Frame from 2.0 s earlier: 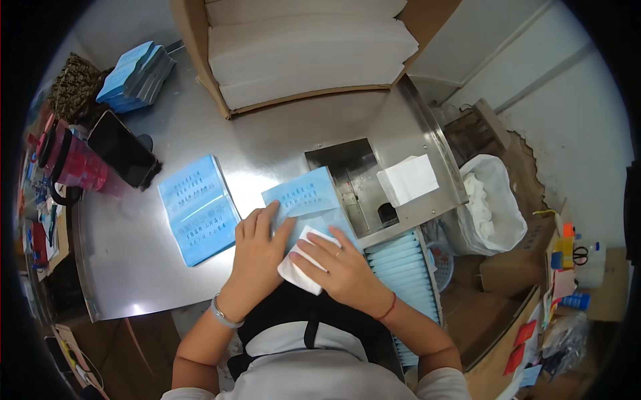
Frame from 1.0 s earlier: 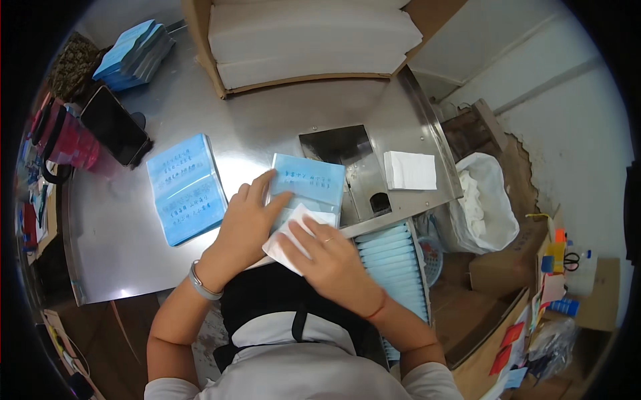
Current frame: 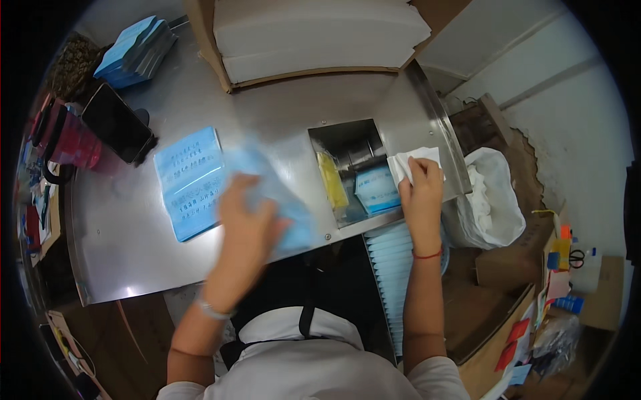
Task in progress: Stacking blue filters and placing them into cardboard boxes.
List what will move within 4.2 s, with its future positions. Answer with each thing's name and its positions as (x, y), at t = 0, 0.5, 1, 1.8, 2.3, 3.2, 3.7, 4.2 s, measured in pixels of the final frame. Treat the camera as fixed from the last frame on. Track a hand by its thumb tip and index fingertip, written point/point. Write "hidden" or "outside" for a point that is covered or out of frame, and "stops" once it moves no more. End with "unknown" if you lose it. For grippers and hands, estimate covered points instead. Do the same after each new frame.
blue plastic tissue sleeve: (268, 200) (301, 195) (300, 202) (320, 168) (363, 179) hidden hidden hidden
blue plastic tissue sleeve: (192, 184) (192, 184) (192, 184) (192, 184) (191, 183) (295, 190) (297, 200) (297, 200)
folded white tissue: (414, 166) (306, 198) hidden hidden hidden hidden hidden hidden
folded white tissue: hidden (413, 169) (411, 164) (320, 187) hidden hidden hidden hidden
folded white tissue: hidden hidden hidden (416, 173) (414, 166) (296, 191) (284, 189) (284, 189)
left hand: (265, 216)/(254, 206) (292, 240)/(289, 219) (316, 226)/(304, 191) (322, 232)/(357, 202) (194, 206)/(176, 187) (282, 233)/(280, 220) (266, 94)/(231, 52) (251, 19)/(226, 9)
right hand: (405, 175)/(408, 157) (310, 214)/(303, 200) (396, 172)/(402, 158) (320, 176)/(322, 176) (396, 172)/(403, 162) (295, 212)/(287, 200) (396, 145)/(387, 130) (384, 6)/(391, 11)

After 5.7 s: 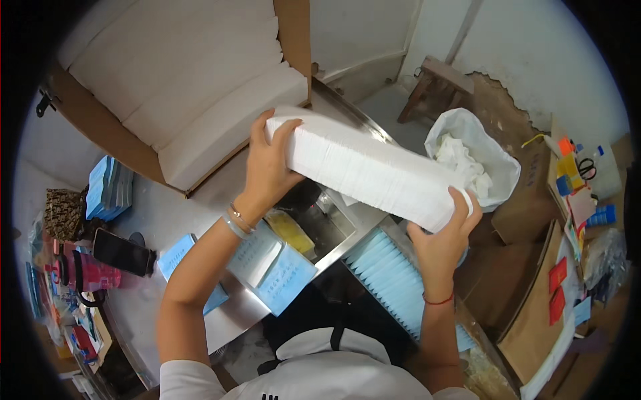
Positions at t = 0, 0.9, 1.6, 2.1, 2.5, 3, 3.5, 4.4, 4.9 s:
blue plastic tissue sleeve: (270, 266) (270, 266) (270, 266) (270, 266) (270, 266) (270, 266) (267, 254) (287, 230) (318, 216)
blue plastic tissue sleeve: (187, 268) (187, 268) (187, 268) (187, 268) (187, 268) (187, 268) (187, 268) (187, 268) (195, 278)
large stack of white tissues: (369, 168) (391, 176) (400, 182) (409, 181) (393, 175) (356, 131) (351, 136) stops
small stack of white tissues: hidden (332, 140) (325, 128) (326, 115) stops
small stack of white tissues: hidden hidden hidden hidden (440, 200) (393, 179) (369, 187) stops
left hand: (305, 166)/(301, 121) (336, 176)/(316, 140) (316, 140)/(295, 134) (390, 207)/(388, 167) (375, 209)/(371, 170) (333, 145)/(303, 147) (288, 268)/(267, 250) (303, 287)/(304, 257) (203, 284)/(183, 267)
right hand: (415, 218)/(447, 185) (419, 223)/(445, 198) (428, 218)/(445, 199) (421, 216)/(436, 196) (414, 223)/(450, 203) (385, 209)/(391, 181) (358, 193)/(359, 179) (302, 241)/(296, 234) (357, 195)/(358, 183)

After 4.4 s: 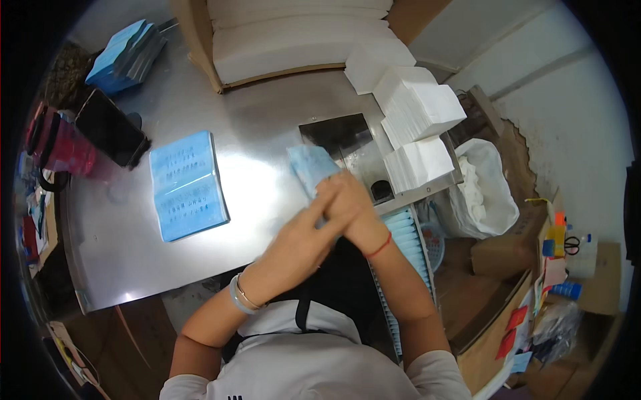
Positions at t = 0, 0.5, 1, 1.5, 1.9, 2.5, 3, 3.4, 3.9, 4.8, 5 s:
blue plastic tissue sleeve: (316, 172) (358, 172) (358, 172) hidden hidden hidden hidden hidden hidden hidden hidden
blue plastic tissue sleeve: (188, 185) (191, 188) (307, 202) (307, 192) (299, 196) (302, 197) (303, 200) (304, 190) (318, 196) (386, 161) hidden
folded white tissue: hidden hidden (426, 160) (312, 186) (293, 181) (299, 181) (299, 183) hidden hidden hidden hidden
left hand: (318, 238)/(340, 205) (192, 198)/(177, 170) (310, 222)/(302, 208) (298, 234)/(284, 209) (303, 234)/(296, 217) (309, 233)/(299, 216) (313, 235)/(306, 214) (318, 221)/(310, 191) (326, 227)/(316, 200) (189, 216)/(178, 183) (199, 212)/(182, 181)
right hand: (326, 190)/(322, 181) (407, 169)/(411, 159) (417, 171)/(420, 152) (316, 206)/(304, 191) (416, 178)/(422, 166) (412, 176)/(419, 166) (420, 175)/(422, 167) (420, 174)/(426, 159) (428, 173)/(434, 157) (392, 173)/(400, 166) (378, 172)/(397, 161)

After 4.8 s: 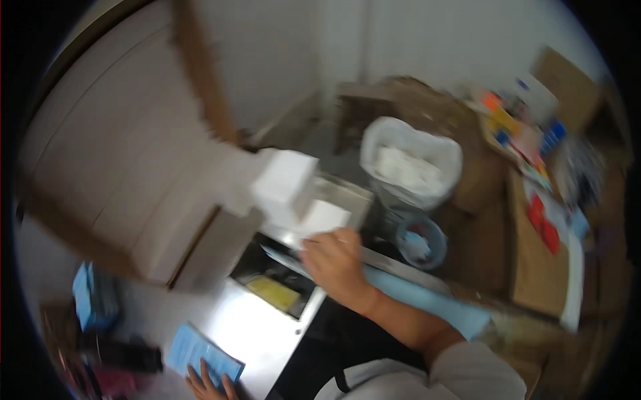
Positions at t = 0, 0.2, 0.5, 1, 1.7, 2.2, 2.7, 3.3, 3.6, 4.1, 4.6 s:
blue plastic tissue sleeve: (203, 360) (203, 360) (203, 360) (205, 363) (267, 322) (275, 320) (277, 317) (284, 279) (284, 279) hidden hidden
blue plastic tissue sleeve: hidden hidden hidden hidden (204, 362) (204, 362) (204, 362) (203, 361) (269, 326) (269, 322) (273, 330)
folded white tissue: hidden hidden hidden (321, 224) (275, 318) hidden hidden hidden hidden hidden hidden
folded white tissue: hidden hidden hidden hidden hidden (320, 225) (283, 327) hidden hidden hidden hidden
folded white tissue: hidden hidden hidden hidden hidden hidden hidden (317, 231) (321, 233) (274, 323) hidden
left hand: (220, 378)/(194, 363) (222, 372)/(196, 361) (210, 378)/(186, 363) (210, 378)/(201, 377) (287, 346)/(269, 337) (296, 324)/(270, 310) (280, 341)/(266, 314) (218, 366)/(199, 361) (282, 338)/(265, 334) (290, 346)/(284, 332) (307, 336)/(274, 324)
right hand: (307, 256)/(306, 248) (303, 259)/(305, 241) (303, 252)/(307, 244) (319, 246)/(315, 230) (287, 327)/(271, 321) (318, 246)/(312, 235) (294, 336)/(281, 332) (316, 246)/(316, 237) (327, 244)/(315, 231) (292, 310)/(278, 307) (320, 254)/(313, 240)

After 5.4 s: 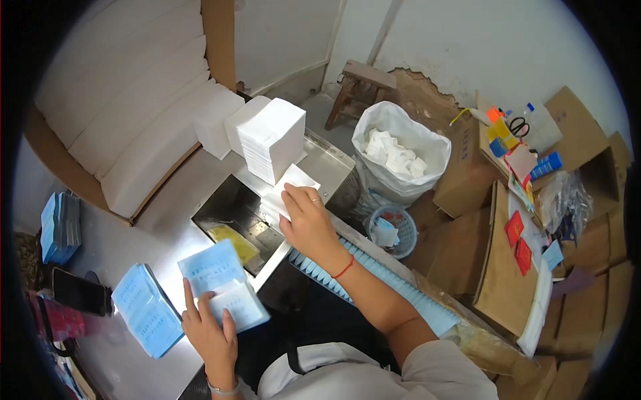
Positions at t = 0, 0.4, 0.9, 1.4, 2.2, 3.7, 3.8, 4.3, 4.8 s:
blue plastic tissue sleeve: (223, 287) (218, 279) (223, 274) (217, 257) (234, 240) hidden hidden hidden hidden
blue plastic tissue sleeve: (148, 309) (148, 309) (148, 309) (148, 309) (148, 309) (231, 279) (227, 282) (222, 255) (258, 238)
folded white tissue: (296, 184) (289, 187) (238, 305) (227, 265) hidden hidden hidden hidden hidden
left hand: (226, 310)/(209, 300) (223, 301)/(207, 288) (223, 308)/(215, 278) (243, 301)/(200, 265) (208, 329)/(189, 301) (268, 290)/(247, 265) (260, 292)/(232, 271) (269, 296)/(259, 269) (236, 307)/(228, 288)
right hand: (284, 216)/(283, 193) (280, 219)/(280, 194) (247, 314)/(230, 307) (236, 274)/(216, 258) (258, 224)/(257, 220) (291, 212)/(288, 196) (293, 212)/(286, 196) (261, 259)/(252, 253) (306, 180)/(318, 166)

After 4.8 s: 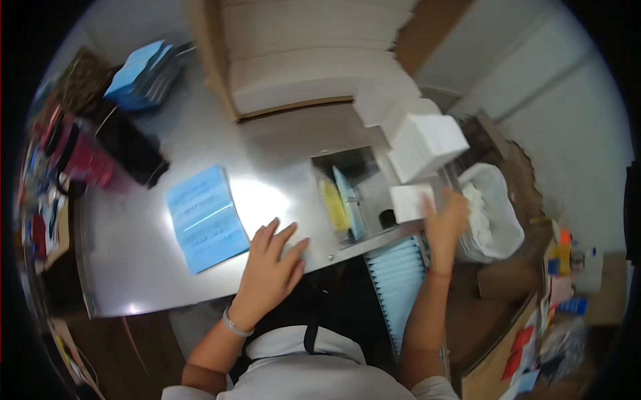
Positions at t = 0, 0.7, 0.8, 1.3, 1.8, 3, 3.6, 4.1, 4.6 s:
blue plastic tissue sleeve: (207, 219) (207, 219) (207, 219) (316, 230) (307, 219) (342, 204) (380, 206) hidden hidden
blue plastic tissue sleeve: hidden hidden hidden (214, 217) (214, 217) (214, 217) (273, 214) (315, 222) (308, 233)
large stack of white tissues: (427, 146) (427, 146) (427, 146) (427, 146) (427, 146) (427, 146) (422, 191) stops
folded white tissue: hidden hidden (448, 129) (444, 128) (313, 220) hidden hidden hidden hidden
folded white tissue: hidden hidden hidden hidden hidden hidden (439, 175) (319, 226) hidden
left hand: (298, 263)/(306, 242) (244, 254)/(227, 218) (237, 251)/(223, 215) (307, 252)/(299, 242) (310, 259)/(310, 245) (326, 274)/(336, 248) (278, 238)/(266, 226) (306, 259)/(303, 238) (326, 249)/(315, 223)
right hand: (427, 197)/(440, 193) (444, 134)/(454, 125) (438, 137)/(444, 129) (442, 140)/(445, 128) (330, 232)/(321, 219) (360, 202)/(359, 198) (432, 187)/(432, 171) (326, 238)/(316, 220) (425, 181)/(437, 167)

